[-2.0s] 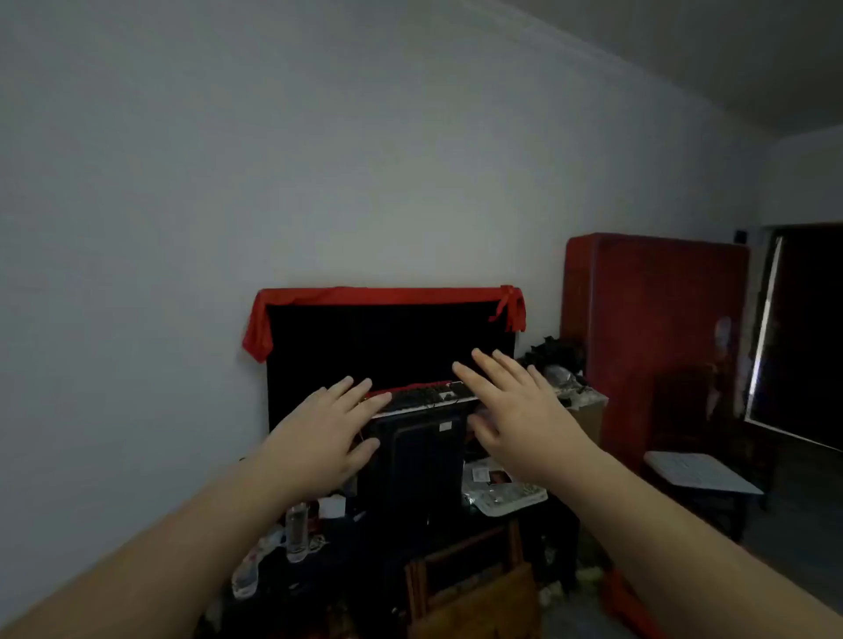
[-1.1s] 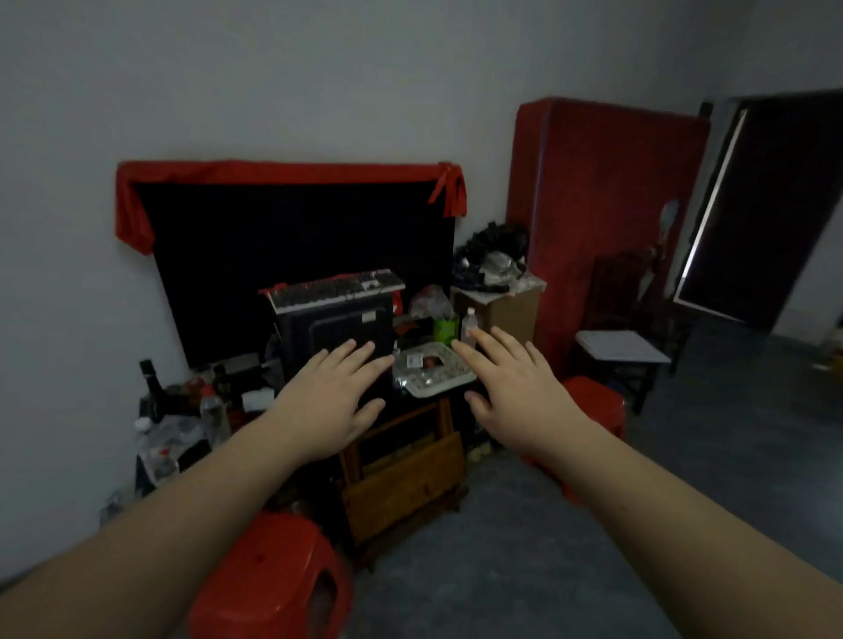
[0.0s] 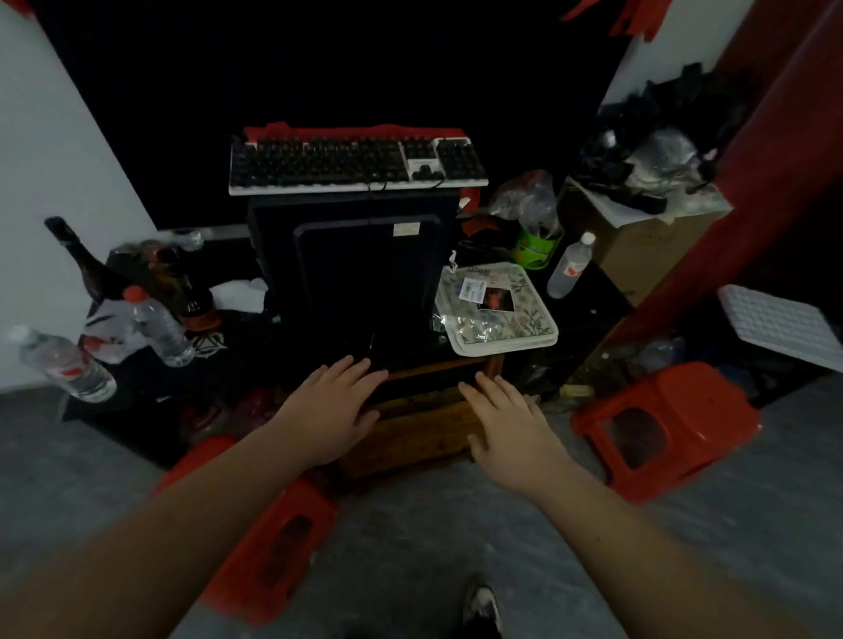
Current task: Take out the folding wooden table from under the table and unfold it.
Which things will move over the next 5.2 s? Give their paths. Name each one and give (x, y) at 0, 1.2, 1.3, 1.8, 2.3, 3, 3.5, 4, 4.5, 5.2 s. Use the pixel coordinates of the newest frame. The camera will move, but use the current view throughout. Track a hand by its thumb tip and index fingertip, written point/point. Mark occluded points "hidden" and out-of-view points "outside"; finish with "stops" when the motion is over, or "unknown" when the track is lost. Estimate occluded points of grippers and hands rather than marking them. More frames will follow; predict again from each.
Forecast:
folding wooden table: (411, 432) (418, 413) (419, 418) (433, 445) (448, 486) outside outside outside outside outside
left hand: (379, 405)/(386, 361) (393, 405)/(391, 375) (392, 409)/(392, 377) (416, 433)/(408, 425) (427, 483)/(424, 470) outside outside outside outside outside
right hand: (469, 432)/(462, 377) (439, 388)/(431, 360) (442, 394)/(433, 367) (455, 425)/(450, 416) (474, 470)/(471, 463) outside outside outside outside outside

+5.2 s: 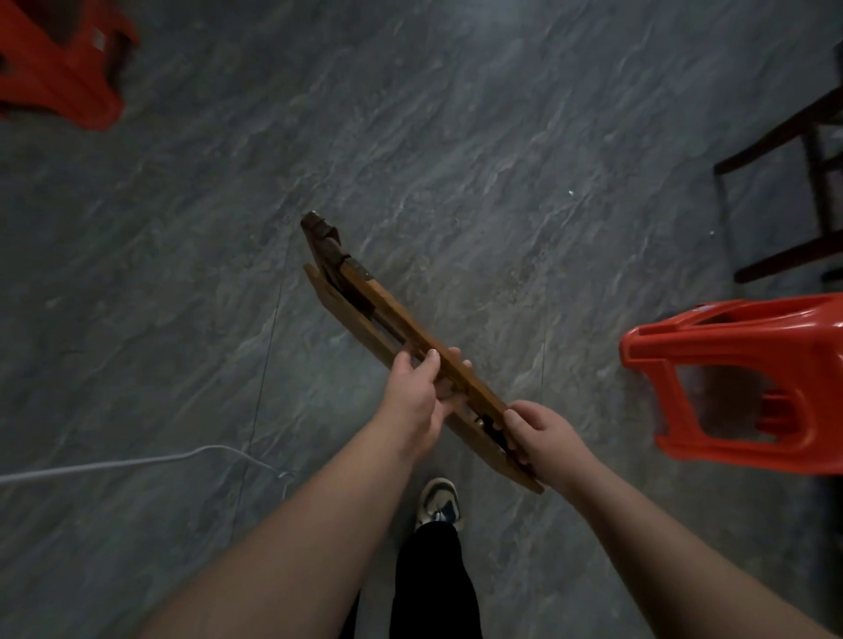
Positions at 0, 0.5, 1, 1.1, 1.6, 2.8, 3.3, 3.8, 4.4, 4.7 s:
folding wooden table: (411, 356) (401, 323) (412, 316) (416, 317) (421, 330) (423, 411) (424, 405) (418, 417) (420, 414) (428, 431)
left hand: (432, 353)/(432, 342) (421, 294)/(423, 281) (417, 289)/(423, 284) (421, 291)/(426, 285) (397, 446)/(410, 382) (414, 456)/(405, 420) (416, 451)/(400, 426) (389, 447)/(378, 444) (339, 446)/(339, 430) (310, 456)/(322, 433)
right hand: (503, 414)/(496, 432) (433, 380)/(428, 394) (411, 374)/(409, 377) (416, 375)/(412, 378) (417, 418)/(411, 393) (428, 462)/(437, 426) (425, 458)/(443, 426) (442, 456)/(456, 424) (500, 461)/(497, 438) (531, 461)/(529, 443)

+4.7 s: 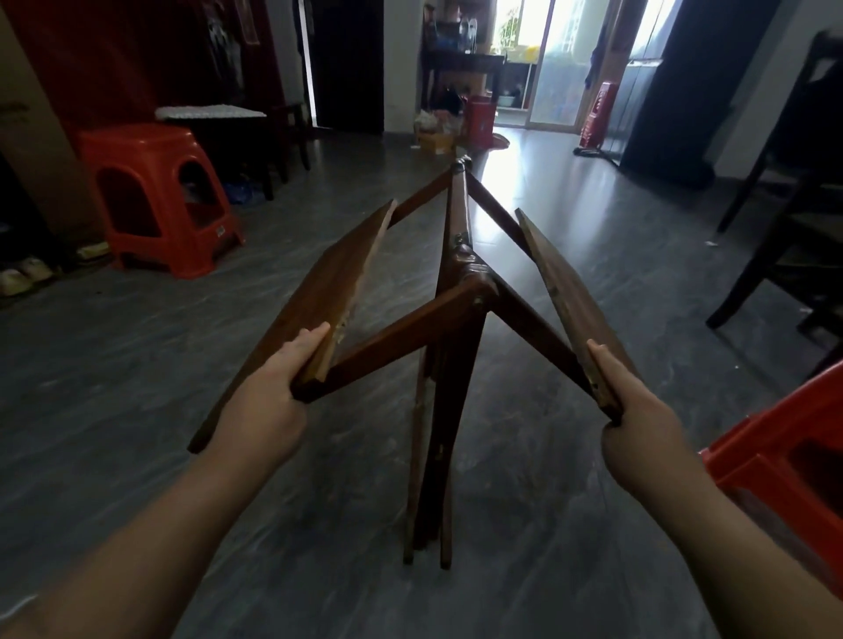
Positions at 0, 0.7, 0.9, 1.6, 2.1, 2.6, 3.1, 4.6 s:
folding wooden table: (456, 329) (457, 300) (460, 292) (471, 247) (477, 237) (473, 228) (498, 222) (525, 298)
left hand: (290, 400)/(323, 318) (242, 301)/(294, 221) (233, 270)/(295, 186) (254, 164)/(328, 116) (274, 119)/(353, 83) (308, 131)/(376, 93) (407, 150)/(461, 119) (502, 287)/(527, 260)
right hand: (609, 429)/(592, 337) (692, 378)/(644, 287) (713, 347)/(659, 256) (725, 249)/(652, 179) (762, 186)/(666, 134) (706, 141)/(622, 122) (646, 171)/(579, 143) (588, 309)/(551, 255)

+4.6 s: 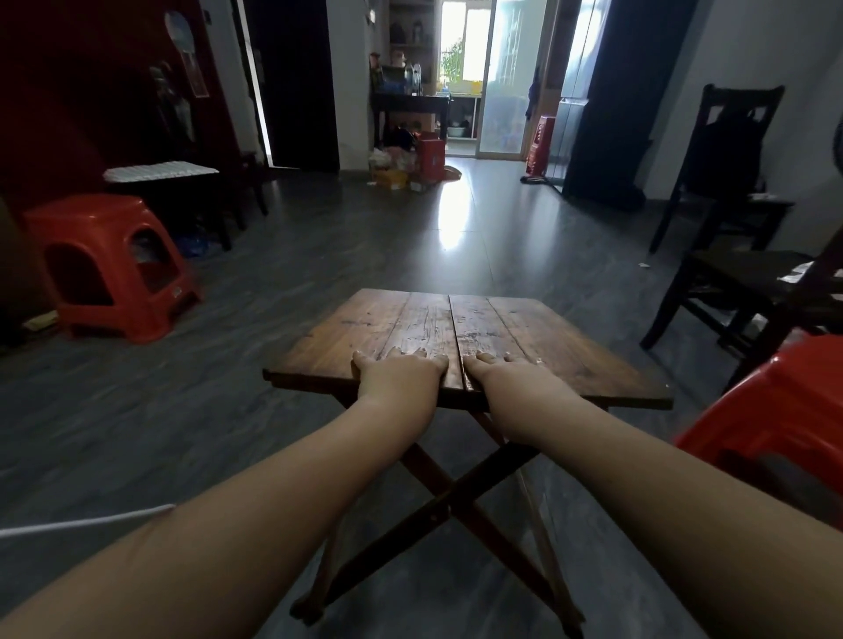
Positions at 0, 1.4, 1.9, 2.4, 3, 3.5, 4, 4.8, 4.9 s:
folding wooden table: (458, 369) (453, 430) (454, 436) (445, 432) stops
left hand: (423, 387)/(443, 358) (426, 576)/(436, 495) (417, 607)/(441, 511) (437, 548)/(432, 482) (440, 555)/(433, 486) (440, 545)/(431, 483) (456, 552)/(437, 481) (534, 492)/(494, 427) (533, 495)/(495, 427)
right hand: (493, 401)/(463, 352) (457, 598)/(459, 499) (466, 622)/(461, 516) (468, 556)/(469, 488) (469, 555)/(470, 493) (471, 550)/(477, 497) (515, 588)/(493, 510) (555, 457)/(524, 406) (555, 458)/(520, 408)

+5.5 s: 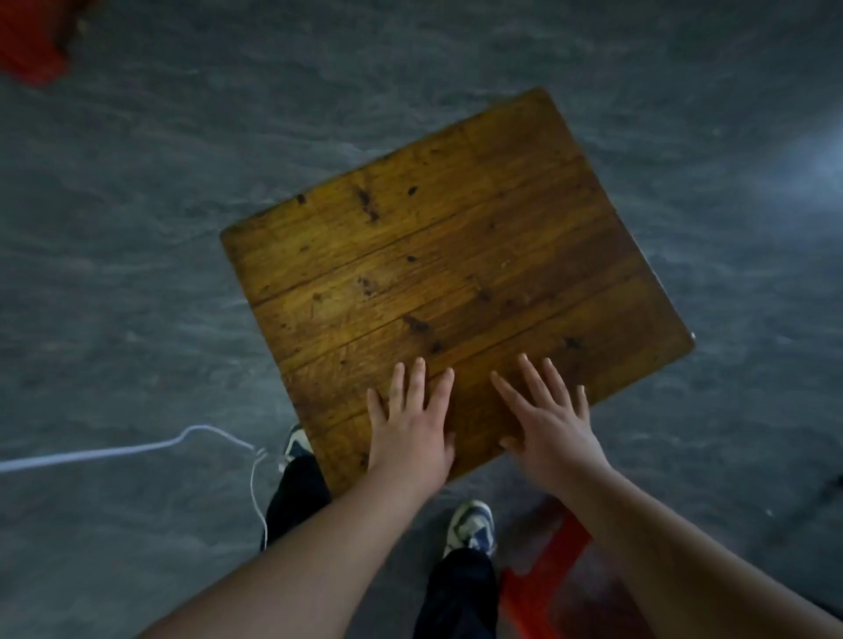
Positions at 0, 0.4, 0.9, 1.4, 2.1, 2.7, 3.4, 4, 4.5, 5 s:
folding wooden table: (445, 283) (449, 290) (451, 292) (413, 216) (385, 178) (386, 165) stops
left hand: (453, 431)/(445, 363) (494, 458)/(467, 385) (479, 462)/(462, 382) (441, 367)/(417, 293) (414, 316)/(390, 240) (397, 268)/(375, 221) (346, 216)/(294, 159) (343, 214)/(294, 157) (299, 128)/(255, 84) unknown
right hand: (499, 436)/(496, 367) (538, 433)/(516, 365) (539, 428)/(513, 364) (483, 339)/(459, 278) (457, 287)/(430, 225) (453, 246)/(438, 203) (444, 165)/(436, 98) (445, 167)/(435, 97) (447, 105)/(437, 39) unknown

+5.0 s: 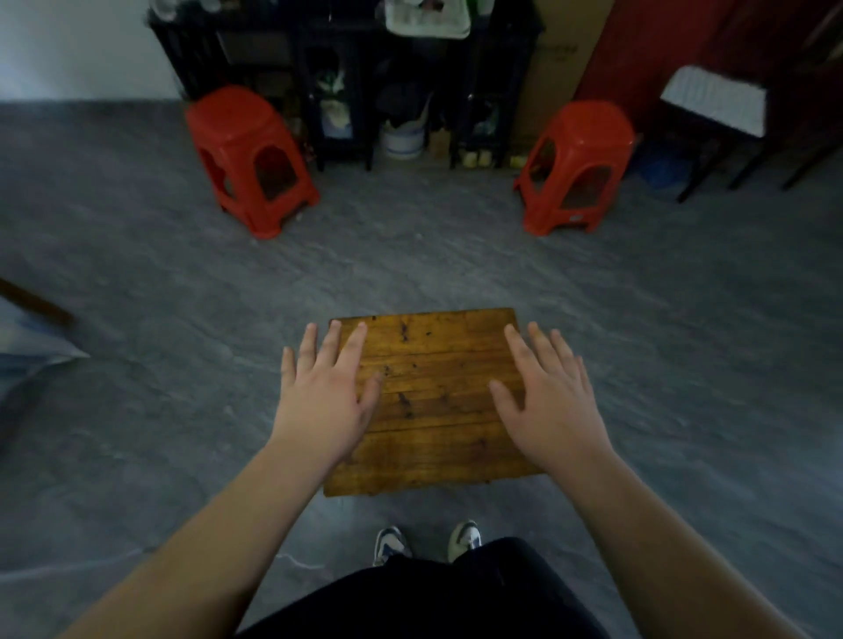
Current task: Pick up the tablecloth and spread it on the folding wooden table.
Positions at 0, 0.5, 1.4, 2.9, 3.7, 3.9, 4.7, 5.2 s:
white checkered tablecloth: (717, 100) (717, 100) (717, 100) (717, 100) (717, 100) (716, 95) (774, 30) outside
left hand: (378, 368)/(358, 320) (545, 351)/(529, 282) outside (842, 19)/outside (734, 117)/(748, 94) (715, 128)/(731, 109) (774, 16)/(776, 12) outside
right hand: (496, 376)/(517, 321) (690, 392)/(732, 324) outside outside (762, 123)/(770, 102) (744, 140)/(748, 117) (825, 16)/(815, 11) outside

